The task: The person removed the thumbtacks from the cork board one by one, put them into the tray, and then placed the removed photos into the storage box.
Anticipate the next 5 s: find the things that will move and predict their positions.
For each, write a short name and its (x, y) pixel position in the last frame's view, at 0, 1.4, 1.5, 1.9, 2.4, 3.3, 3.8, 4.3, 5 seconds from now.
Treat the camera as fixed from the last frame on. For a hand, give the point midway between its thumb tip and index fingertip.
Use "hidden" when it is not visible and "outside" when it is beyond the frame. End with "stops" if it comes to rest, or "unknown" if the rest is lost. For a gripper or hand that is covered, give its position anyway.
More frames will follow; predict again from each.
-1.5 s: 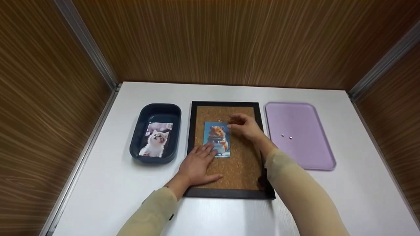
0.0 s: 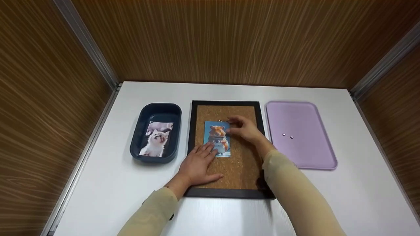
blue photo of an orange hamster: (217, 139) (217, 139) (217, 139) (217, 138) (217, 138) (217, 138) (217, 139) (217, 137) (222, 132)
right hand: (232, 122) (233, 119) (232, 119) (231, 121) (230, 125) (230, 131) (230, 132) (230, 131) (235, 125)

